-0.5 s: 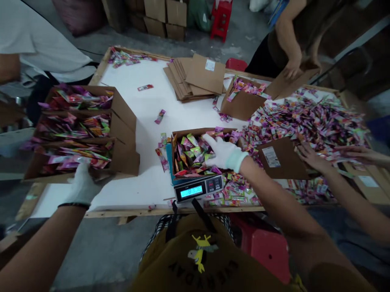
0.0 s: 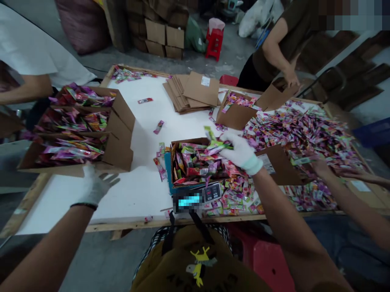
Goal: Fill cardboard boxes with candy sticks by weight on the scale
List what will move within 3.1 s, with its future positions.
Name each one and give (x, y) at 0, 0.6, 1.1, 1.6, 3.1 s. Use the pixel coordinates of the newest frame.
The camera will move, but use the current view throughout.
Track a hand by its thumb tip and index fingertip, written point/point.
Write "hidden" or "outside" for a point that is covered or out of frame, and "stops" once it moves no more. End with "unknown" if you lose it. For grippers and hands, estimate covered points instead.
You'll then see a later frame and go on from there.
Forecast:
small bunch of candy sticks: hidden hidden (198, 150) (274, 155) hidden
left hand: (90, 162)/(100, 166) (153, 221)/(151, 223) (150, 222)/(150, 222) (153, 220)/(150, 222) (144, 165)/(144, 158)
right hand: (218, 150)/(218, 145) (252, 167)/(256, 142) (203, 154)/(195, 148) (270, 164)/(275, 145) (269, 164)/(266, 158)

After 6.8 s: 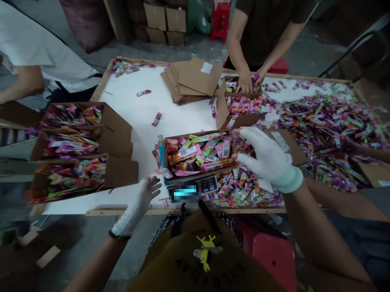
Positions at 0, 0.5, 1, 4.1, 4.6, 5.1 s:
open cardboard box of candy sticks: (82, 177) (76, 160) (72, 145) stops
open cardboard box of candy sticks: (242, 112) (242, 112) (242, 112) (239, 136) (187, 145) (192, 152)
right hand: (234, 153)/(232, 132) (217, 160)/(208, 141) (228, 138)/(224, 135) (246, 154)/(241, 154) (184, 166)/(183, 164) unknown

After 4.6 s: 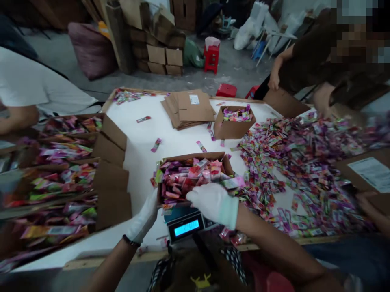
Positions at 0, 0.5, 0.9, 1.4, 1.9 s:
open cardboard box of candy sticks: (194, 178) (198, 185) stops
handful of pink candy sticks: hidden hidden (199, 184) (255, 159) hidden

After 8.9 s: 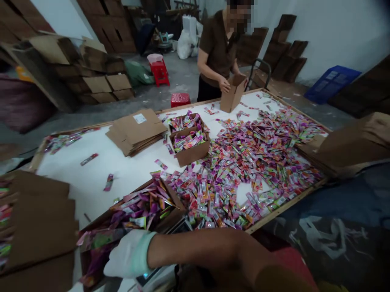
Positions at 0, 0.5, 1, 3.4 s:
right hand: (118, 266)/(123, 269) (198, 198)/(195, 195) (241, 207)/(230, 189) (133, 213)/(123, 218)

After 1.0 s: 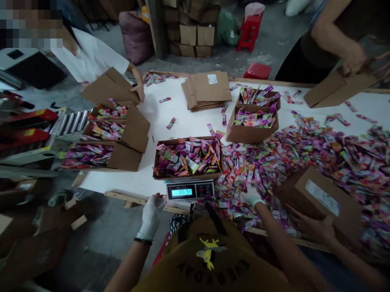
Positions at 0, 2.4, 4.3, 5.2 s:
few candy sticks: hidden hidden (258, 150) (259, 163)
left hand: (154, 197)/(159, 195) (168, 209)/(170, 207) (173, 206)/(176, 204) (173, 206)/(176, 205)
right hand: (276, 203)/(273, 182) (191, 147)/(183, 146) (253, 147)/(255, 140) (265, 152)/(264, 152)

